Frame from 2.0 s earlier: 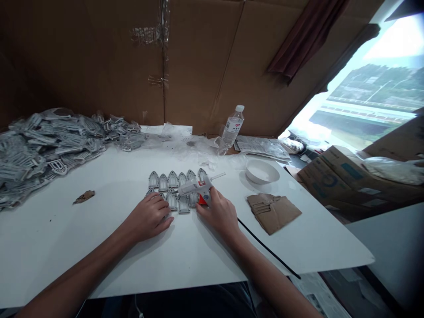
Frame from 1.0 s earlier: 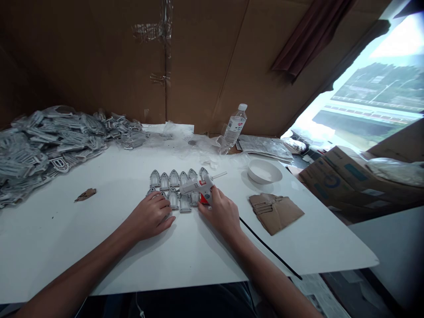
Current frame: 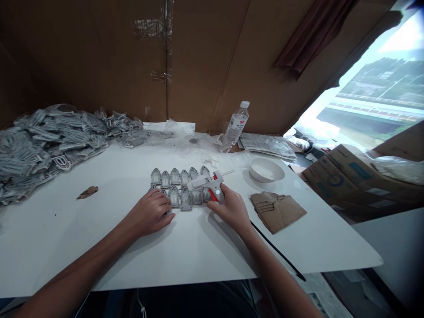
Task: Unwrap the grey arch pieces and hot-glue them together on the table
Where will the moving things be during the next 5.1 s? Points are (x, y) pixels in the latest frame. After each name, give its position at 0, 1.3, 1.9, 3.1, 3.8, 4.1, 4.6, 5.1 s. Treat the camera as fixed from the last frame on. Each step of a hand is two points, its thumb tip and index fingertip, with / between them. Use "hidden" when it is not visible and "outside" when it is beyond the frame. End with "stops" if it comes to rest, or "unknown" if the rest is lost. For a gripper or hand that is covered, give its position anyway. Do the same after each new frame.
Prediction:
white hot glue gun with red trigger: (209, 183) (204, 190) (204, 190) (212, 182) stops
left hand: (174, 212)/(172, 213) (173, 212)/(172, 213) (173, 213)/(172, 214) (166, 209)/(167, 206) (160, 214)/(166, 201) (161, 210)/(165, 203) (159, 203)/(165, 193) (155, 198)/(165, 187)
right hand: (213, 201)/(220, 199) (205, 206)/(213, 199) (205, 206)/(213, 199) (211, 199)/(223, 198) (208, 199)/(220, 198) stops

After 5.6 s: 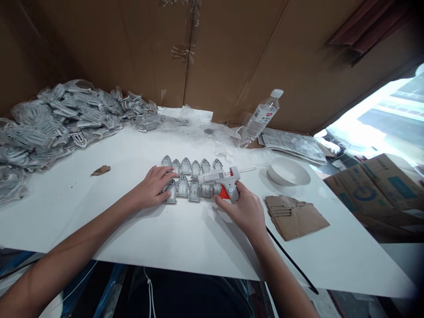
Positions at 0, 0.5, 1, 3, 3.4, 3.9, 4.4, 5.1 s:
white hot glue gun with red trigger: (223, 178) (224, 179) (219, 178) hidden (266, 149) (268, 156) (262, 163) (246, 174)
grey arch piece: hidden hidden hidden (161, 185) hidden hidden hidden (195, 194)
grey arch piece: (171, 192) (171, 192) (171, 192) (173, 195) (173, 193) (183, 193) (203, 194) (210, 196)
left hand: (170, 191)/(179, 178) (170, 193)/(170, 194) (169, 192)/(170, 191) (170, 198)/(173, 164) (176, 203)/(176, 164) (187, 203)/(187, 167) (210, 204)/(204, 169) (207, 206)/(202, 191)
right hand: (218, 195)/(231, 195) (218, 195)/(231, 195) (215, 196)/(227, 194) outside (255, 172)/(270, 169) (264, 176)/(274, 175) (260, 180)/(269, 177) (250, 192)/(257, 184)

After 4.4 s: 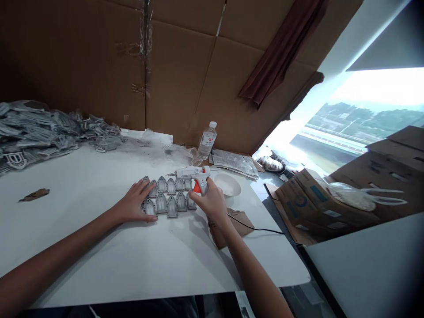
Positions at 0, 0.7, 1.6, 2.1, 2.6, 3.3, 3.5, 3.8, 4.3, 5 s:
white hot glue gun with red trigger: (195, 176) (187, 186) (181, 192) (181, 191) (186, 187) (182, 194) (182, 194) stops
left hand: (156, 217)/(155, 184) (150, 220)/(149, 205) (147, 218)/(149, 210) stops
right hand: (193, 191)/(201, 187) (189, 202)/(195, 194) (186, 206)/(189, 198) (186, 205)/(190, 195) (188, 204)/(194, 198) (188, 208)/(193, 202) (186, 209)/(192, 202) stops

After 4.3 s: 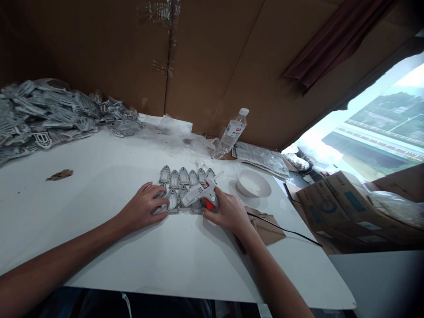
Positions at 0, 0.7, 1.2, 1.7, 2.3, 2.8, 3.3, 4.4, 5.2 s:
white hot glue gun with red trigger: (203, 193) (203, 193) (212, 184) (209, 184) (209, 184) (204, 186) (201, 188) (200, 189) (201, 191)
grey arch piece: hidden hidden (158, 195) (159, 195) (159, 197) (163, 202) (164, 205) (163, 206) (161, 199)
left hand: (166, 210)/(168, 206) (166, 210)/(168, 206) (157, 206)/(166, 183) (163, 208)/(168, 182) (156, 207)/(168, 180) (165, 214)/(163, 174) (165, 218)/(163, 175) (165, 218)/(166, 179) (163, 211)/(163, 174)
right hand: (207, 208)/(214, 200) (209, 210)/(215, 203) (210, 199)/(221, 196) (207, 199)/(219, 198) (206, 199)/(219, 197) (202, 202)/(213, 199) (203, 204)/(209, 200) (202, 204)/(209, 198) (202, 208)/(211, 203)

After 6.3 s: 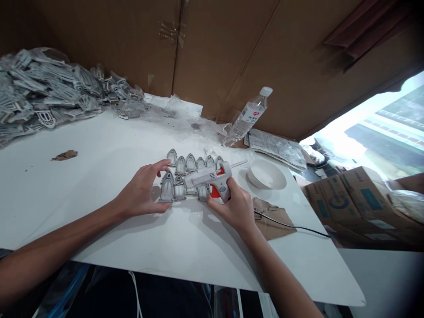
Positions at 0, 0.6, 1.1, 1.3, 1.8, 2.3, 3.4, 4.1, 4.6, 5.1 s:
white hot glue gun with red trigger: (214, 178) (217, 175) (210, 180) (209, 181) (208, 182) (207, 182) (209, 181) (217, 174) (223, 172) (224, 171)
grey arch piece: (168, 188) (168, 189) (166, 185) (167, 185) (166, 185) (166, 184) (164, 182) (160, 183) (166, 186) (166, 186)
left hand: (167, 201)/(171, 162) (168, 203)/(171, 163) (168, 197)/(171, 161) (168, 197)/(171, 161) (168, 197)/(172, 161) (168, 196)/(171, 161) (166, 193)/(169, 158) (166, 194)/(164, 156) (168, 179)/(165, 147) (171, 169)/(174, 146)
right hand: (211, 194)/(225, 193) (205, 193)/(224, 192) (213, 197)/(222, 196) (211, 198)/(220, 196) (206, 198)/(216, 192) (207, 197)/(216, 192) (207, 198)/(220, 194) (210, 192)/(229, 192) (214, 189)/(231, 189) (216, 189)/(232, 188)

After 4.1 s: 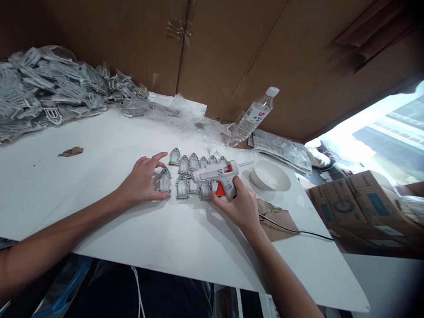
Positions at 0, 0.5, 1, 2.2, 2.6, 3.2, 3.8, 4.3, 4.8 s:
white hot glue gun with red trigger: (221, 174) (227, 172) (228, 171) (222, 174) (220, 173) (222, 173) (222, 173) (215, 177) (212, 180)
grey arch piece: (174, 157) (174, 157) (175, 156) (164, 181) (163, 182) (164, 182) (169, 186) (169, 194) (170, 199)
left hand: (169, 193)/(168, 155) (171, 178)/(169, 146) (174, 167)/(178, 145) (161, 195)/(157, 180) (160, 196)/(156, 185) (161, 198)/(166, 180) (166, 202)/(171, 166) (169, 209)/(172, 175) (171, 214)/(175, 175)
right hand: (213, 191)/(233, 193) (217, 189)/(235, 189) (220, 188)/(235, 188) (215, 191)/(232, 191) (214, 191)/(229, 189) (215, 191)/(233, 192) (219, 193)/(233, 194) (208, 195)/(227, 195) (206, 196)/(222, 193)

